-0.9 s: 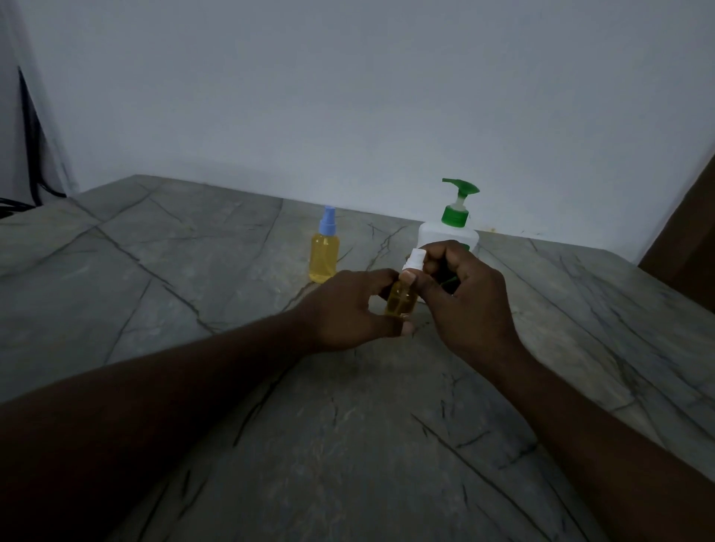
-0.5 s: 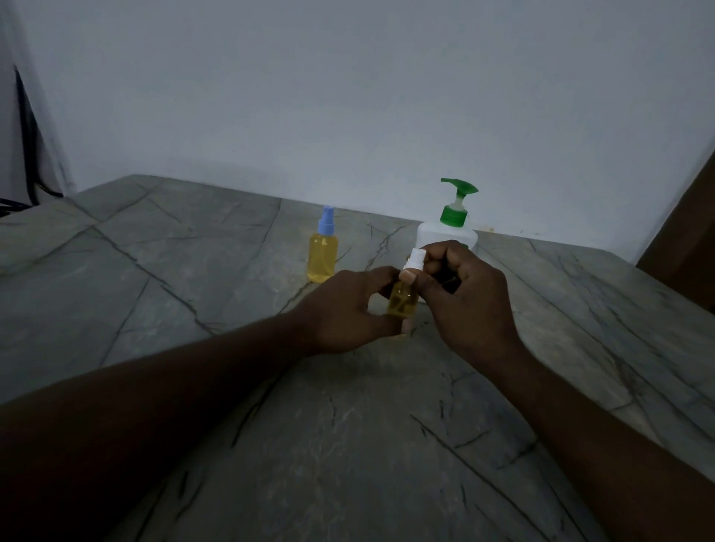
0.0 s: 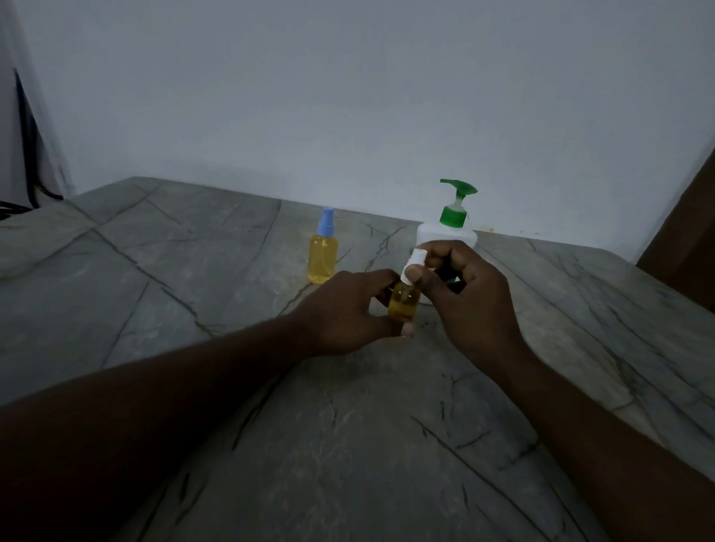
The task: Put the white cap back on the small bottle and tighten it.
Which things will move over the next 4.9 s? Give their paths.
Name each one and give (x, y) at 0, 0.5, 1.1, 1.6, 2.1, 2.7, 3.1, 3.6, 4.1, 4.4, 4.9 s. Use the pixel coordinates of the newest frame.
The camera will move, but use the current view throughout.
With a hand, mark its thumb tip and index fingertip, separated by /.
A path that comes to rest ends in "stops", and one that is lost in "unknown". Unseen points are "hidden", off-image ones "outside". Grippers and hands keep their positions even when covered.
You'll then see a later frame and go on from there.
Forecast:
small bottle of yellow liquid with white spray cap: (406, 294) (402, 295) (401, 294) (401, 294) (403, 296) (402, 295) (402, 296) (401, 294) (394, 282) (383, 272) (360, 257)
left hand: (414, 323)/(409, 290) (416, 321)/(406, 283) (415, 320)/(395, 290) (413, 324)/(410, 291) (420, 322)/(403, 289) (419, 324)/(398, 289) (420, 321)/(406, 286) (416, 318)/(396, 291) (398, 311)/(378, 290) (379, 303)/(355, 291) (363, 295)/(333, 292)
right hand: (413, 264)/(419, 252) (407, 280)/(413, 257) (404, 278)/(416, 263) (406, 278)/(419, 266) (407, 278)/(418, 264) (405, 280)/(418, 264) (406, 279)/(419, 264) (404, 280)/(416, 267) (386, 299)/(398, 265) (378, 286)/(386, 261) (361, 271)/(365, 254)

